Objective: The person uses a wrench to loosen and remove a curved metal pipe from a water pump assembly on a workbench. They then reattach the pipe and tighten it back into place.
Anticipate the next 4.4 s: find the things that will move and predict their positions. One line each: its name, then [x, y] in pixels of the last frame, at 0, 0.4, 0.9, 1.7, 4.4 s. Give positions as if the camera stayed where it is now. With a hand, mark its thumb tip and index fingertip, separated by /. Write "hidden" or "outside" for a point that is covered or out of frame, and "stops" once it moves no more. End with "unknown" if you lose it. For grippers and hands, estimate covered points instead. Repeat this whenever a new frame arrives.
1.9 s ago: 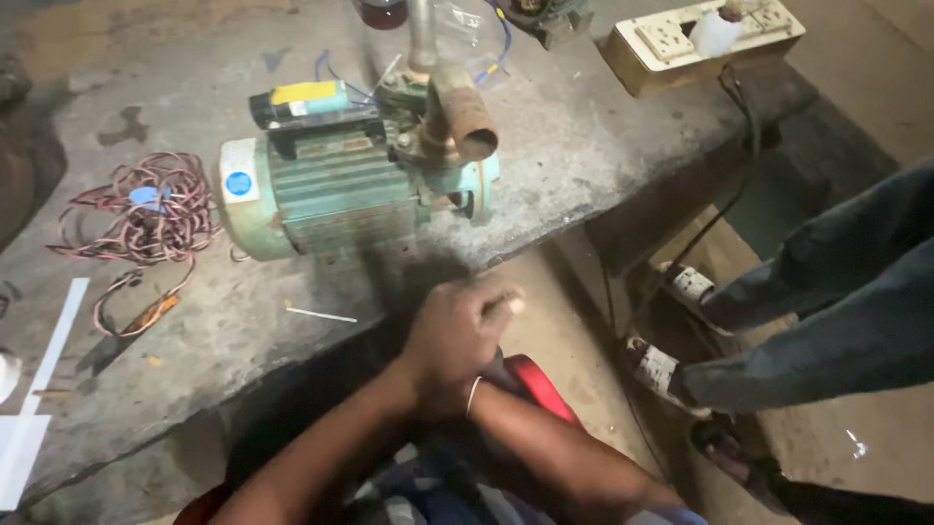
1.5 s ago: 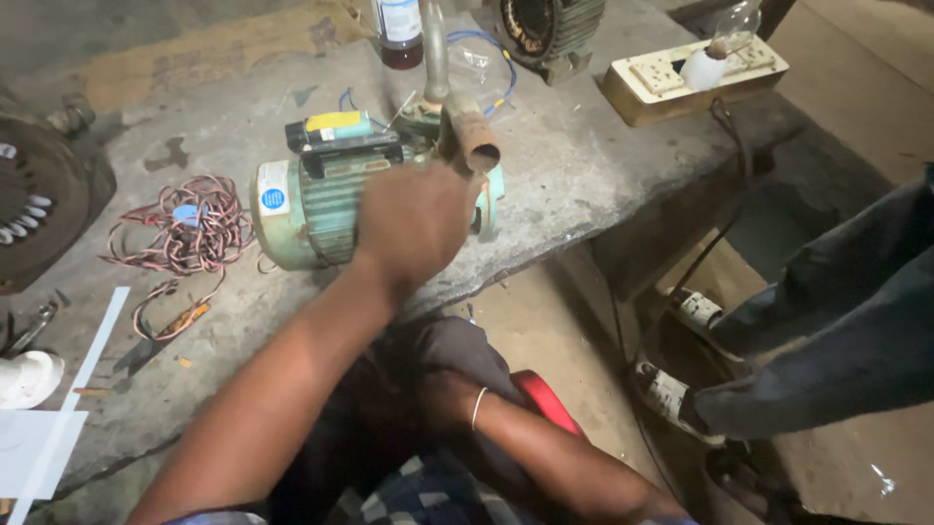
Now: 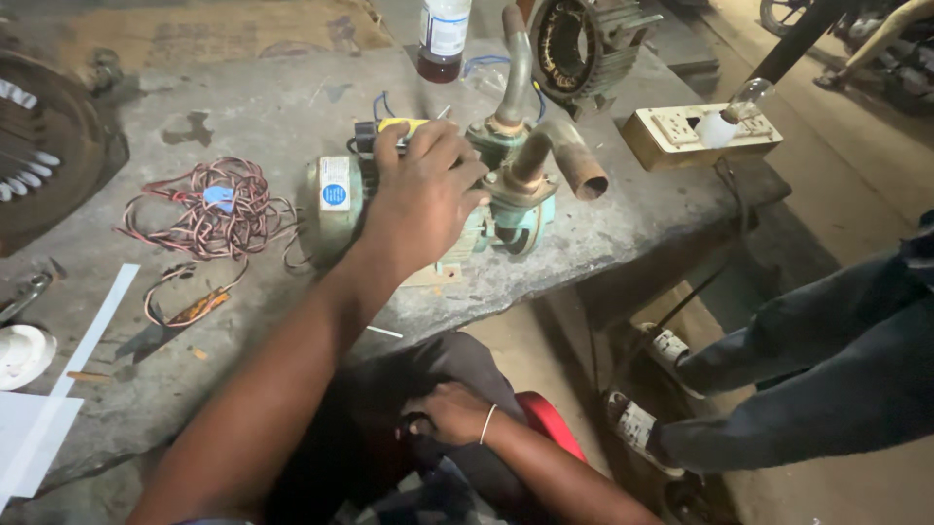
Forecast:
green water pump with curved pipes: [435, 209] [431, 208] [432, 208] [436, 211] [449, 183]
left hand: [481, 201]/[482, 176] [434, 146]/[425, 131] [429, 175]/[422, 156] [423, 171]/[418, 158] [473, 124]/[462, 90]
right hand: [416, 434]/[406, 414] [419, 434]/[405, 421] [421, 441]/[406, 430] [440, 452]/[442, 442] unknown

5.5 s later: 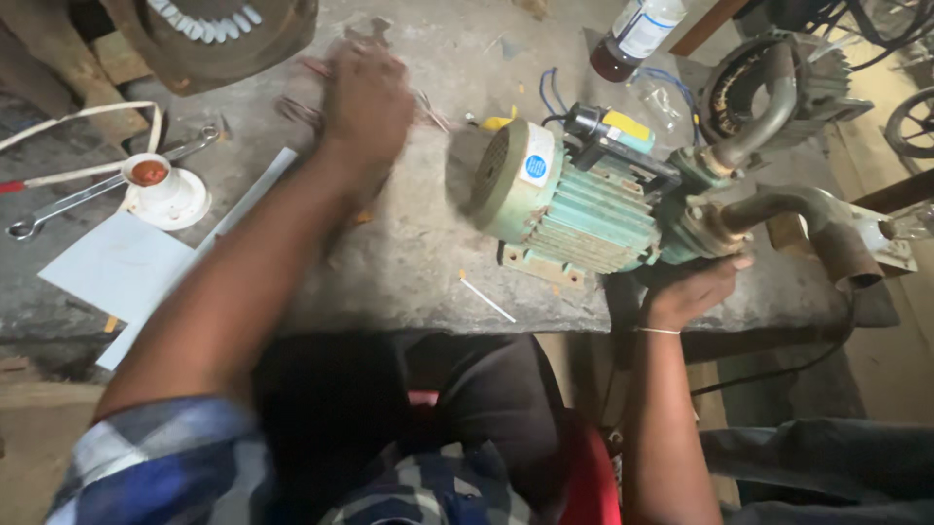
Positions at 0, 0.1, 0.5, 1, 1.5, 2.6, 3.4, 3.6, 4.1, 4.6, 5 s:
green water pump with curved pipes: [606, 204] [605, 205] [614, 213] [633, 221] [644, 211] [628, 231] [636, 221] stops
tangled red wire bundle: [350, 102] [337, 81] [341, 73] [356, 84] stops
silver ring wrench: hidden hidden hidden hidden hidden hidden [285, 316] [285, 316] [341, 220] [434, 242] [772, 461]
left hand: [408, 113]/[399, 94] [395, 77]/[381, 63] [402, 41]/[396, 43] [396, 79]/[396, 55] [670, 114]/[662, 101] [617, 204]/[638, 172] [467, 296]/[441, 285] [412, 331]/[400, 303] [324, 219]/[323, 212] [395, 238]/[389, 221] [578, 365]/[608, 346]
right hand: [750, 260]/[716, 217] [750, 258]/[715, 217] [719, 218]/[724, 200] [707, 179]/[697, 172] [657, 322]/[664, 302] [489, 369]/[488, 357] [493, 359]/[490, 351] [493, 361]/[490, 353] [494, 366]/[492, 358] [493, 367]/[489, 359] [706, 398]/[622, 378]

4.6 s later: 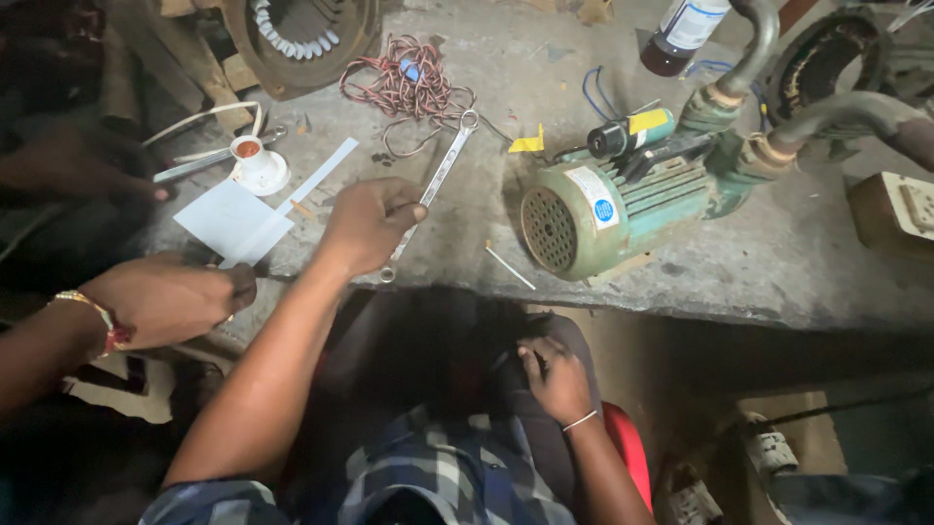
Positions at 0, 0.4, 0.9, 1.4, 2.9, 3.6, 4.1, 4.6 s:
green water pump with curved pipes: [652, 193] [652, 193] [645, 210] [642, 210] [627, 211] [616, 213] [613, 214] [614, 204]
silver ring wrench: [430, 193] [672, 347] [864, 216] [821, 194] hidden outside [907, 277] [849, 253]
left hand: [423, 210]/[420, 198] [570, 318]/[601, 303] [713, 169]/[791, 152] [711, 158]/[729, 156] [659, 170]/[696, 168] [709, 212]/[718, 199] [715, 211]/[717, 196] [704, 210]/[704, 193]
right hand: [525, 351]/[523, 344] [711, 364]/[629, 345] [826, 283]/[844, 244] [805, 262]/[814, 246] [897, 275]/[913, 254] outside [859, 389]/[883, 286] [802, 376]/[849, 287]

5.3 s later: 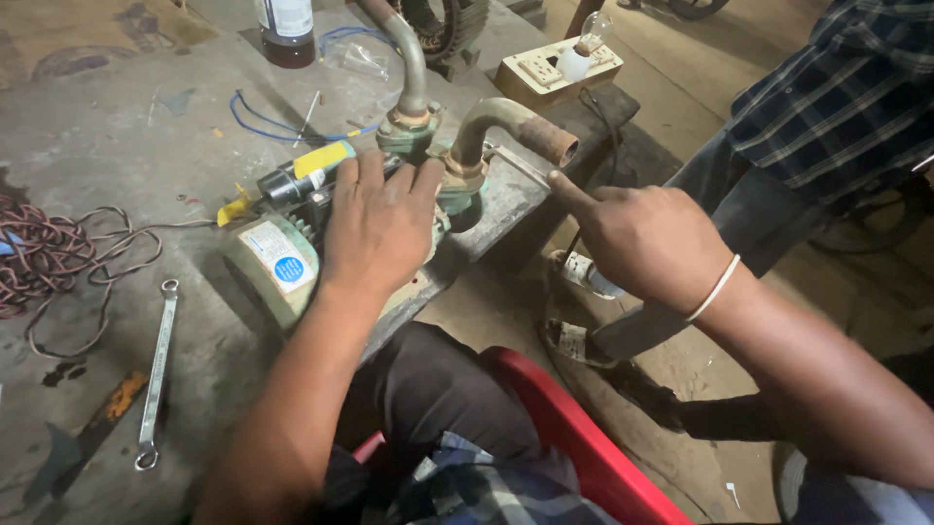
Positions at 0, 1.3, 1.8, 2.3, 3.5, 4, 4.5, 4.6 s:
green water pump with curved pipes: [365, 233] [387, 221] [384, 225] [385, 231] [375, 230] [365, 221] [372, 230] [371, 228]
silver ring wrench: [552, 187] [526, 140] [483, 178] hidden [519, 195] [562, 249] [591, 230] [591, 225]
left hand: [424, 191]/[429, 169] [453, 182]/[428, 160] stops
right hand: [595, 226]/[554, 165] [530, 148]/[524, 149] [468, 135]/[464, 115] [487, 154]/[492, 149] [489, 130]/[478, 114] [572, 243]/[551, 222] [565, 217]/[559, 192] [563, 210]/[559, 185]

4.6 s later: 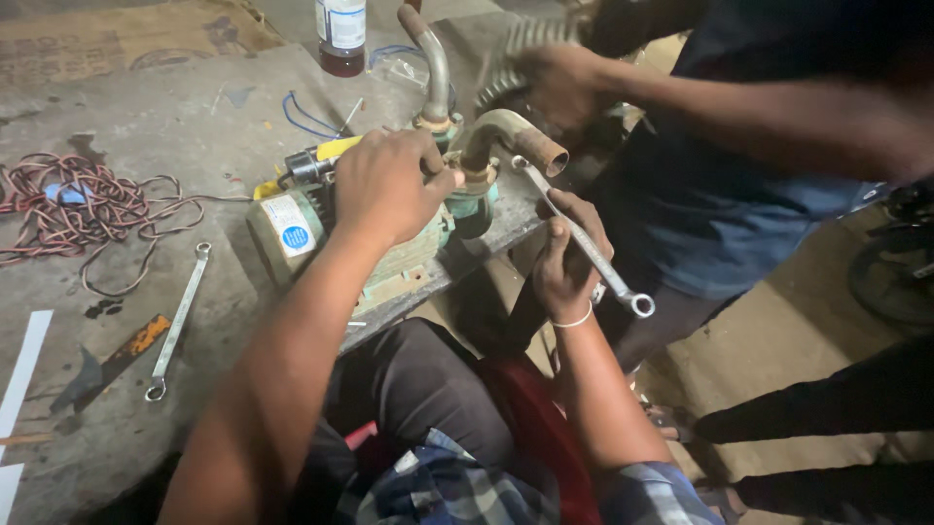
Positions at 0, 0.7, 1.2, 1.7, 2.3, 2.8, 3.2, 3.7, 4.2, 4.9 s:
silver ring wrench: [579, 235] [528, 234] [556, 226] [514, 233] [585, 141] [512, 113] [526, 109] [589, 147] [529, 233] [582, 163]
right hand: [552, 217]/[554, 195] [503, 201]/[513, 187] [523, 200]/[529, 185] [489, 205]/[499, 181] [557, 141]/[548, 127] [525, 112]/[504, 110] [535, 112]/[515, 107] [577, 140]/[572, 136] [512, 201]/[529, 205] [561, 150]/[555, 142]

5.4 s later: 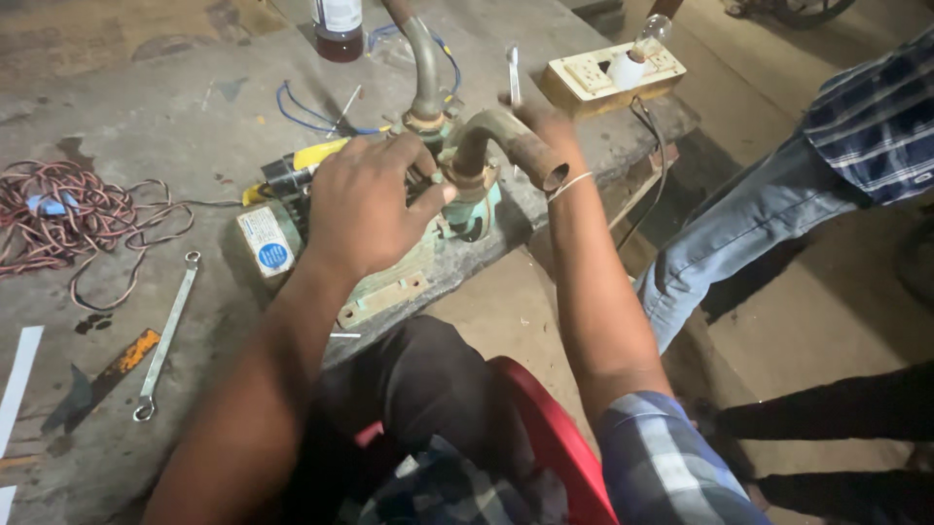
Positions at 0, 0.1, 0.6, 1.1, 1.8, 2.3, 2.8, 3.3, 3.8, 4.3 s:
silver ring wrench: [515, 93] [513, 118] hidden hidden hidden hidden hidden hidden hidden hidden
left hand: [452, 195]/[421, 174] [451, 195]/[421, 173] [451, 193]/[428, 163] [472, 154]/[483, 117] [473, 161]/[476, 126] [473, 161]/[476, 118] [474, 162]/[481, 115] [474, 162]/[478, 116] [449, 170]/[449, 132] [449, 190]/[432, 166]
right hand: [509, 104]/[494, 100] [499, 129]/[495, 122] [491, 168]/[496, 156] [494, 172]/[501, 156] [499, 164]/[492, 153] [496, 169]/[495, 153] [493, 163]/[493, 153] [496, 164]/[493, 153] [495, 164]/[496, 158] [497, 157]/[492, 150]

